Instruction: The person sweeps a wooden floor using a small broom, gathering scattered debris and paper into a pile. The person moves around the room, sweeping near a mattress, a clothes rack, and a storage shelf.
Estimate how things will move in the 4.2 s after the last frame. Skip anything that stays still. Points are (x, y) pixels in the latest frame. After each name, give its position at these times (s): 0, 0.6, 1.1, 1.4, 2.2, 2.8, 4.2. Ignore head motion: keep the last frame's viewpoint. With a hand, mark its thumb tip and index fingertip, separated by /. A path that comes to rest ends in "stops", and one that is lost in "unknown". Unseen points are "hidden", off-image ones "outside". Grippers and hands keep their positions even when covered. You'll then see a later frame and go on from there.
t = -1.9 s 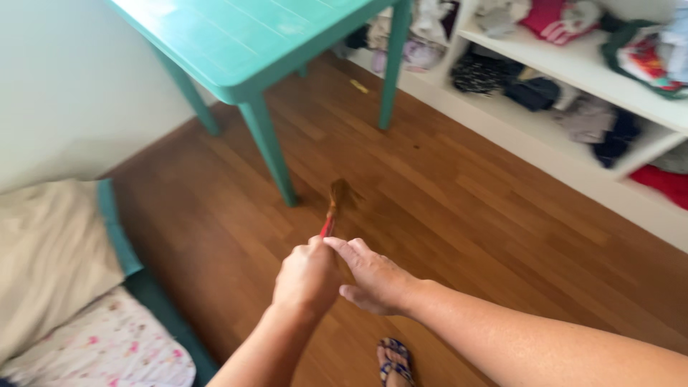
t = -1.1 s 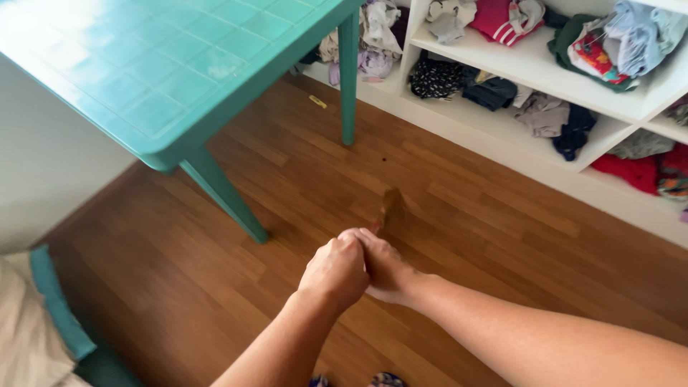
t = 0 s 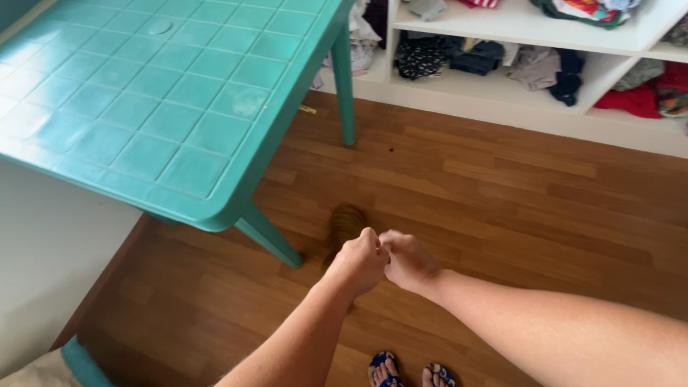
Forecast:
small broom with red handle: (349, 228) (422, 257) (494, 220) (421, 228) (378, 206) (443, 175) (460, 144)
left hand: (382, 249)/(371, 250) (384, 251)/(384, 251) (420, 241)/(419, 242) (412, 236)/(406, 228) (356, 246)/(355, 242) (358, 207)/(360, 202) (361, 157)/(369, 153)
right hand: (383, 257)/(378, 255) (479, 284)/(476, 284) (604, 277)/(567, 253) (487, 260)/(475, 251) (477, 248)/(450, 236) (484, 199)/(484, 203) (504, 178)/(500, 176)

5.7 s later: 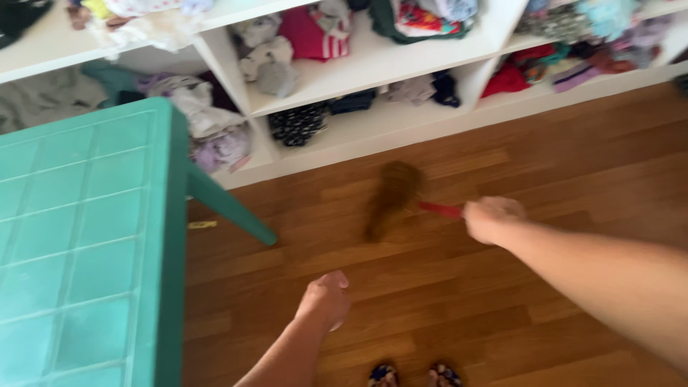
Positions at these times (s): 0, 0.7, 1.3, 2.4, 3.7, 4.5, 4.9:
small broom with red handle: (427, 206) (459, 226) (644, 302) outside (662, 289) (557, 149) (670, 185)
left hand: (336, 296)/(342, 283) (446, 253)/(450, 244) (446, 284)/(452, 277) (601, 330)/(599, 321) (495, 248)/(498, 241) (489, 218)/(489, 212) (524, 198)/(521, 196)
right hand: (483, 221)/(486, 225) (556, 294)/(539, 279) outside outside outside (645, 194)/(617, 185) outside

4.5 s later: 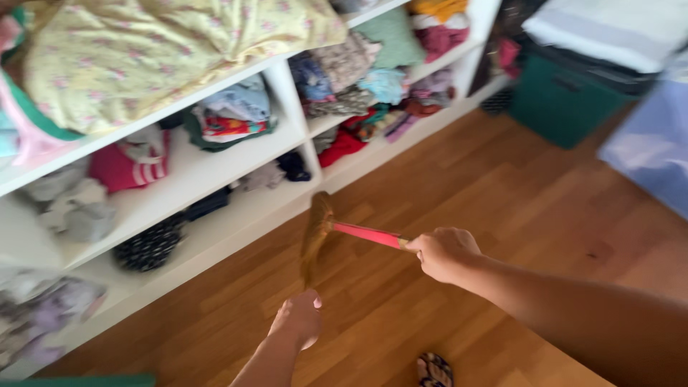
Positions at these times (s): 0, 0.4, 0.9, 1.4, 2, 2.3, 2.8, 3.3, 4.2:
small broom with red handle: (347, 229) (465, 221) (436, 168) (448, 168) (466, 206) (598, 222) (507, 237) outside outside
left hand: (310, 315)/(317, 303) (345, 278)/(348, 272) (377, 232)/(382, 229) (330, 201)/(335, 199) (375, 181)/(385, 182) (402, 183)/(409, 186) (444, 206)/(450, 211) (514, 278)/(518, 279) (522, 287)/(527, 289)
right hand: (424, 254)/(407, 247) (510, 234)/(506, 234) (510, 206)/(495, 197) (486, 189)/(473, 185) (519, 241)/(505, 236) (640, 262)/(632, 258) (590, 318)/(564, 293) outside outside

